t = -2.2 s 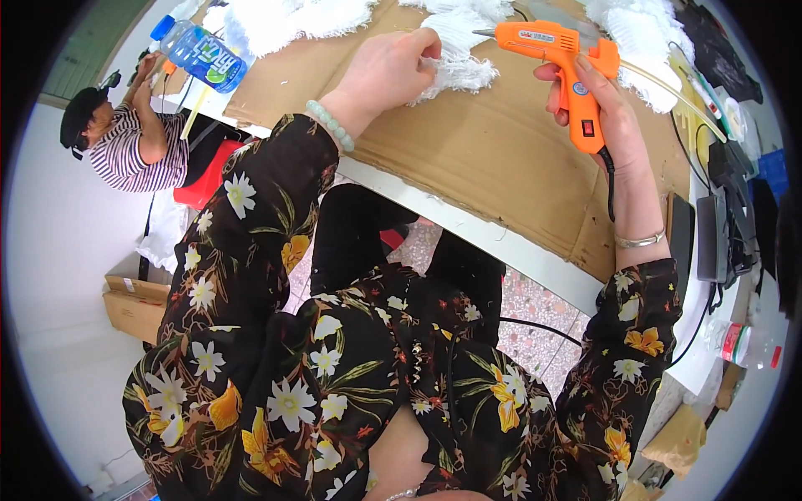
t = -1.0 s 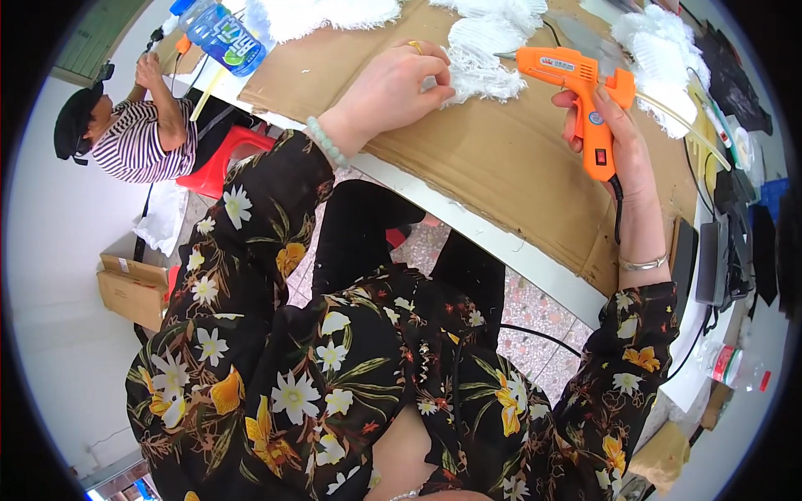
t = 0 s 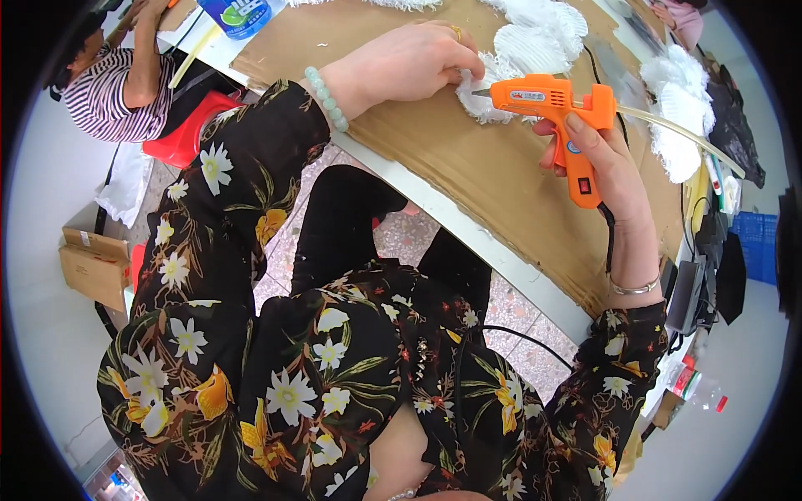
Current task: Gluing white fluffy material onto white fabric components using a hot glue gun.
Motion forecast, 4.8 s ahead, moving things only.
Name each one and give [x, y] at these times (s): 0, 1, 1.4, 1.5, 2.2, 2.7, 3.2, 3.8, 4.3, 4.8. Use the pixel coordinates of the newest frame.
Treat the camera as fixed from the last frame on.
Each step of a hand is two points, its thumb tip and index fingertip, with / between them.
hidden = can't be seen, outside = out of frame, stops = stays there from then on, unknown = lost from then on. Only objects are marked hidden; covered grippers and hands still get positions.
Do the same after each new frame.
orange hot glue gun: [559, 108] [552, 104] [556, 108] [560, 112] [561, 108] [565, 110] [580, 117] [571, 112] [563, 106] [599, 106]
white fluffy wing-shaped fabric piece: [491, 90] [495, 97] [495, 94] [492, 95] [501, 95] [498, 91] [506, 92] [505, 92] [507, 98] [511, 104]
left hand: [460, 74]/[476, 73] [462, 71]/[493, 59] [457, 71]/[489, 55] [458, 70]/[485, 56] [464, 70]/[490, 59] [462, 69]/[486, 60] [467, 71]/[490, 62] stops
right hand: [575, 114]/[548, 110] [559, 117]/[540, 115] [558, 127]/[547, 121] [559, 131]/[551, 124] [555, 127]/[551, 127] [563, 135]/[557, 128] [579, 142]/[575, 129] [569, 137]/[565, 125] [556, 130]/[552, 135] [600, 122]/[580, 122]

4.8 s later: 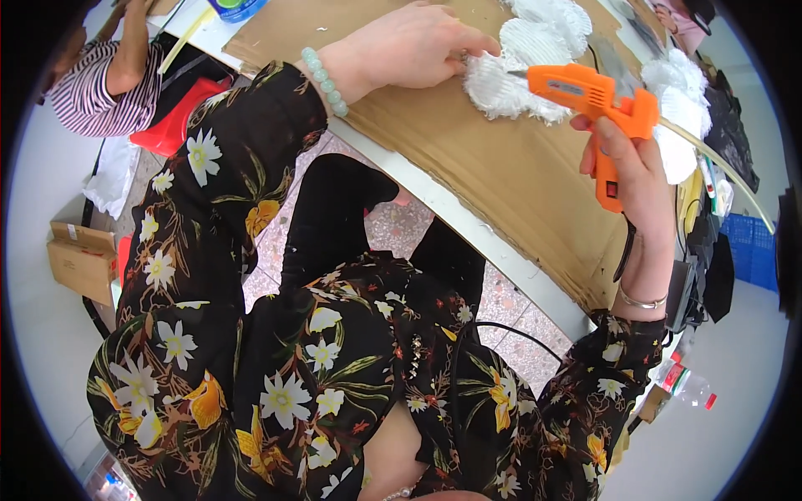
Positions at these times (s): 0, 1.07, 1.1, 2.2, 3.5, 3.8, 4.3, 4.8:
orange hot glue gun: [601, 100] [622, 127] [622, 127] [608, 121] [640, 124] [625, 133] [590, 138] [586, 150]
white fluffy wing-shaped fabric piece: [509, 93] [516, 81] [515, 80] [498, 72] [487, 59] [488, 58] [510, 60] [530, 106]
left hand: [465, 65]/[494, 51] [482, 64]/[482, 58] [481, 61]/[483, 55] [482, 68]/[484, 49] [465, 44]/[452, 16] [470, 48]/[458, 18] [490, 51]/[505, 20] [526, 79]/[568, 34]
right hand: [603, 117]/[580, 115] [638, 131]/[597, 121] [637, 131]/[596, 121] [617, 120]/[580, 113] [647, 129]/[617, 104] [614, 145]/[621, 137] [604, 157]/[617, 124] [552, 73]/[547, 74]

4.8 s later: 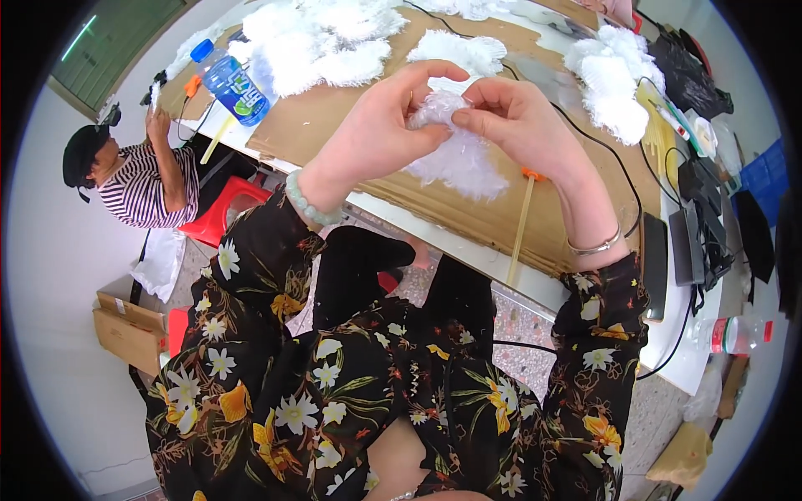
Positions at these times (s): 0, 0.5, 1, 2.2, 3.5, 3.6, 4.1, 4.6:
white fluffy wing-shaped fabric piece: [454, 150] [444, 146] [440, 144] [419, 100] [424, 108] [412, 128] [417, 122] [416, 132]
left hand: [442, 131]/[459, 81] [437, 108]/[438, 110] [431, 108]/[431, 112] [409, 122]/[416, 120] [319, 104]/[383, 110] [335, 114]/[396, 128] [397, 151]/[406, 142] [397, 153]/[406, 146]
right hand: [459, 118]/[462, 119] [457, 118]/[461, 123] [457, 110]/[457, 117] [450, 134]/[454, 137] [466, 137]/[455, 127] [476, 128]/[454, 113] [473, 117]/[470, 69] [459, 117]/[460, 121]

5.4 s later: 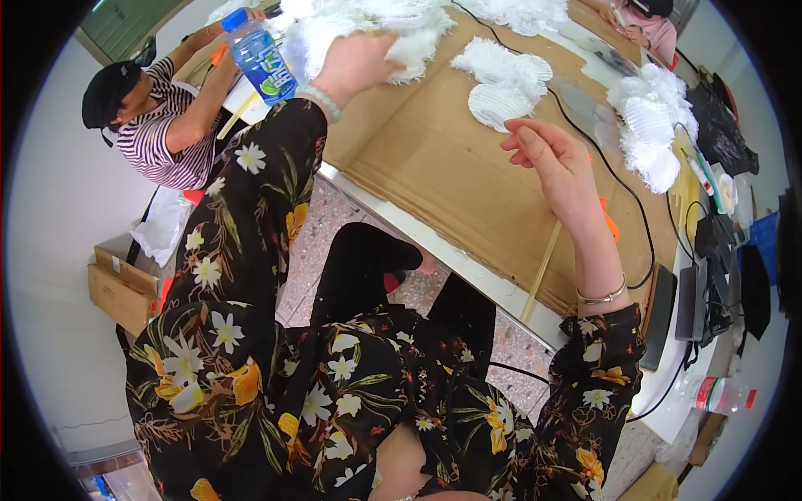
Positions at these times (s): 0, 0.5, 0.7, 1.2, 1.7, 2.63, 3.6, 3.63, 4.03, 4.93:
white ribbed wing-shaped fabric piece: [504, 100] [504, 100] [504, 100] [482, 67] [471, 114] [450, 155] [466, 170] stops
left hand: [396, 50]/[393, 32] [395, 30]/[388, 31] [468, 74]/[448, 72] [475, 62]/[467, 63] [450, 93]/[465, 92] [398, 142]/[409, 130] [445, 159]/[457, 122] [446, 152]/[455, 116] [467, 157]/[489, 163] [466, 222]/[483, 169]
right hand: [524, 129]/[507, 127] [606, 108]/[586, 107] [632, 116]/[615, 112] [608, 106]/[591, 106] [514, 116]/[497, 94] [514, 148]/[509, 145] [492, 201]/[497, 186] [494, 197]/[500, 181] [490, 173]/[495, 156] [501, 182]/[506, 180]

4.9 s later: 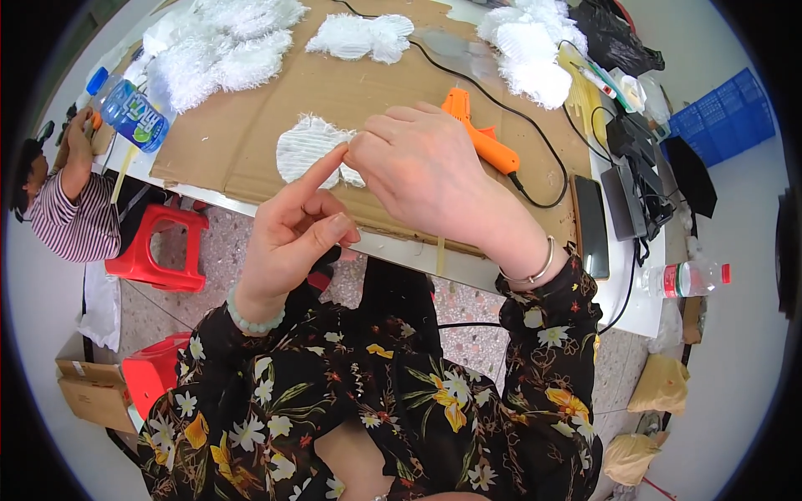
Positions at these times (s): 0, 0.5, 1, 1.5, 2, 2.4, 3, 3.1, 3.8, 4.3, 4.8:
white fluffy wing-shaped fabric piece: hidden hidden [541, 63] [544, 67] [600, 45] [460, 52] [266, 109] [275, 108] [270, 115] [276, 95] [263, 113]
white fluffy wing-shaped fabric piece: hidden hidden [541, 63] [544, 67] [600, 45] [460, 52] [269, 110] [279, 109] [298, 140] [359, 13] outside
left hand: [344, 220]/[346, 158] [311, 183]/[322, 164] [268, 153]/[269, 124] [281, 173]/[280, 145] [280, 169]/[281, 143] [311, 96]/[303, 51] [211, 111]/[269, 86] [211, 114]/[271, 84] [272, 125]/[284, 110] [248, 98]/[254, 90] [233, 116]/[236, 105]
right hand: [369, 164]/[372, 162] [398, 129]/[387, 120] [549, 65]/[559, 52] [555, 50]/[536, 32] [596, 39]/[601, 31] [457, 29]/[446, 17] [295, 149]/[281, 119] [300, 148]/[290, 124] [302, 100]/[301, 108] outside outside

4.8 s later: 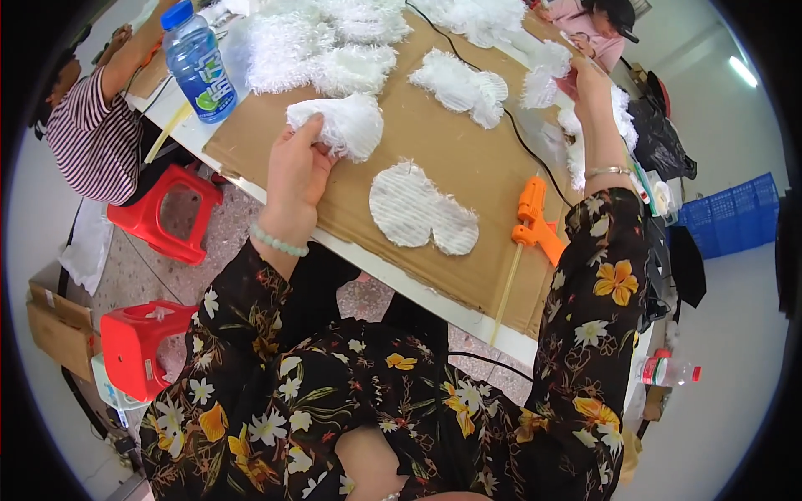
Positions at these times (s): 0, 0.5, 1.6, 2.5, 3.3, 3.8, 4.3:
white fluffy wing-shaped fabric piece: [341, 124] [338, 118] [332, 103] [389, 90] [456, 83] [478, 90] [482, 88]
white fluffy wing-shaped fabric piece: [546, 75] [440, 76] [513, 52] [428, 104] [461, 86] [481, 93] [483, 91]
left hand: [314, 119]/[318, 107] [310, 119]/[322, 105] [316, 118]/[331, 109] [360, 74]/[373, 71] [412, 52]/[412, 42] [459, 77]/[461, 73] [440, 37]/[439, 33]
right hand: [567, 55]/[560, 60] [435, 56]/[442, 45] [546, 42]/[537, 37] [445, 82]/[416, 88] [491, 86]/[495, 84] [554, 73]/[564, 74] [609, 159]/[620, 157]

